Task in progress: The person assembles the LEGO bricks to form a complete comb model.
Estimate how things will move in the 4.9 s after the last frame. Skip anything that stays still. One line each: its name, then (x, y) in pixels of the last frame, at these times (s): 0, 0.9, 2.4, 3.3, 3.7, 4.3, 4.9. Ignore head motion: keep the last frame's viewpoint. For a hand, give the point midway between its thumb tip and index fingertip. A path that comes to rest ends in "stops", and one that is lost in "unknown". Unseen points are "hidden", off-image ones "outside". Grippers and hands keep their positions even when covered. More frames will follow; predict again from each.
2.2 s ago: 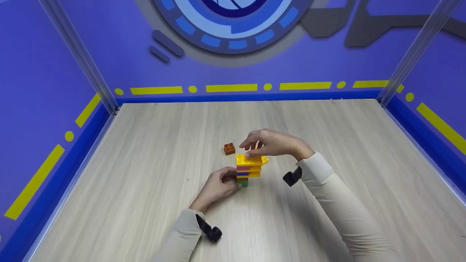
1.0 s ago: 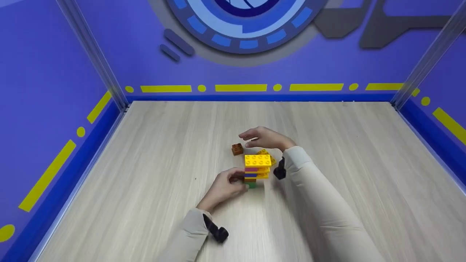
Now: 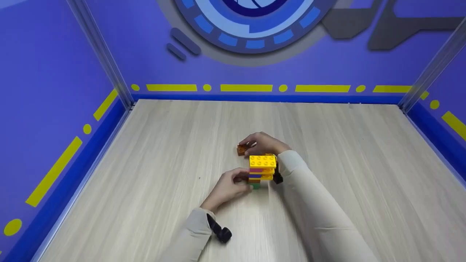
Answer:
brown square LEGO brick: (242, 150) (249, 140) (261, 136) (258, 149) (257, 154) (256, 157) (257, 158)
right hand: (245, 153) (251, 142) (263, 138) (260, 152) (260, 157) (259, 160) (259, 161)

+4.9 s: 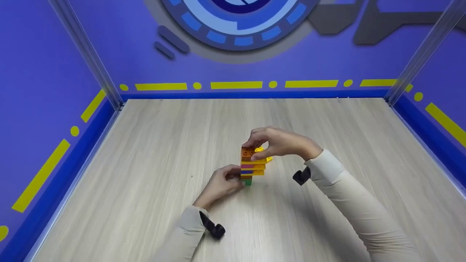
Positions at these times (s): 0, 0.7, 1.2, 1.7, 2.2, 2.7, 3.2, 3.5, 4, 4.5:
right hand: (250, 157) (249, 159) (250, 158) (249, 158) (249, 158) (250, 158) (257, 151) (264, 147) (271, 147) (270, 151)

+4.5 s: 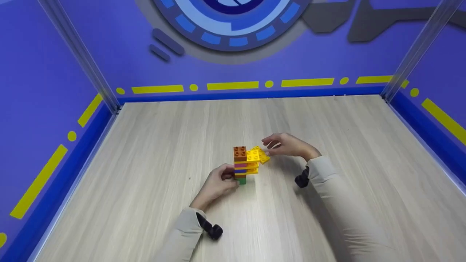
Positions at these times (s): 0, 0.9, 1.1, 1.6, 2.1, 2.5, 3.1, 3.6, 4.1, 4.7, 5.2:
flat yellow LEGO plate: (261, 155) (261, 153) (260, 153) (265, 152) (271, 154) (275, 153) (278, 148) (277, 145) (275, 142) (268, 140) (260, 142)
right hand: (267, 150) (262, 156) (262, 156) (266, 156) (274, 157) (278, 156) (281, 152) (279, 149) (276, 146) (270, 144) (262, 145)

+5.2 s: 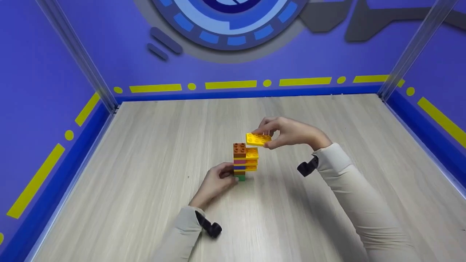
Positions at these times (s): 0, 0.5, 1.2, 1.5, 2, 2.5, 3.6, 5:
brown square LEGO brick: (240, 150) (240, 150) (240, 150) (240, 150) (240, 150) (240, 150) (240, 150) (250, 141)
flat yellow LEGO plate: (258, 140) (251, 142) (247, 145) (246, 145) (246, 145) (246, 146) (246, 147) (254, 134)
multicolored LEGO comb assembly: (242, 165) (243, 165) (243, 165) (243, 165) (242, 166) (242, 166) (243, 166) (251, 158)
left hand: (240, 175) (240, 175) (240, 175) (240, 174) (239, 175) (240, 174) (240, 174) (249, 166)
right hand: (261, 143) (253, 145) (249, 149) (248, 149) (248, 150) (248, 151) (249, 151) (260, 136)

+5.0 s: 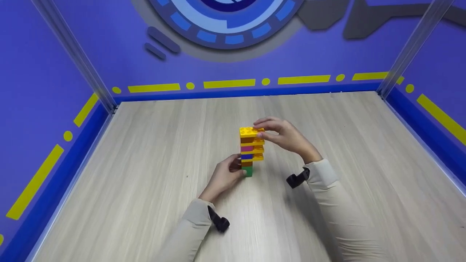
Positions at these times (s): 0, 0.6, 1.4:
brown square LEGO brick: (247, 140) (249, 126) (250, 119)
flat yellow LEGO plate: (252, 132) (255, 120) (254, 114)
multicolored LEGO comb assembly: (249, 156) (252, 147) (252, 139)
left hand: (247, 165) (249, 155) (251, 152)

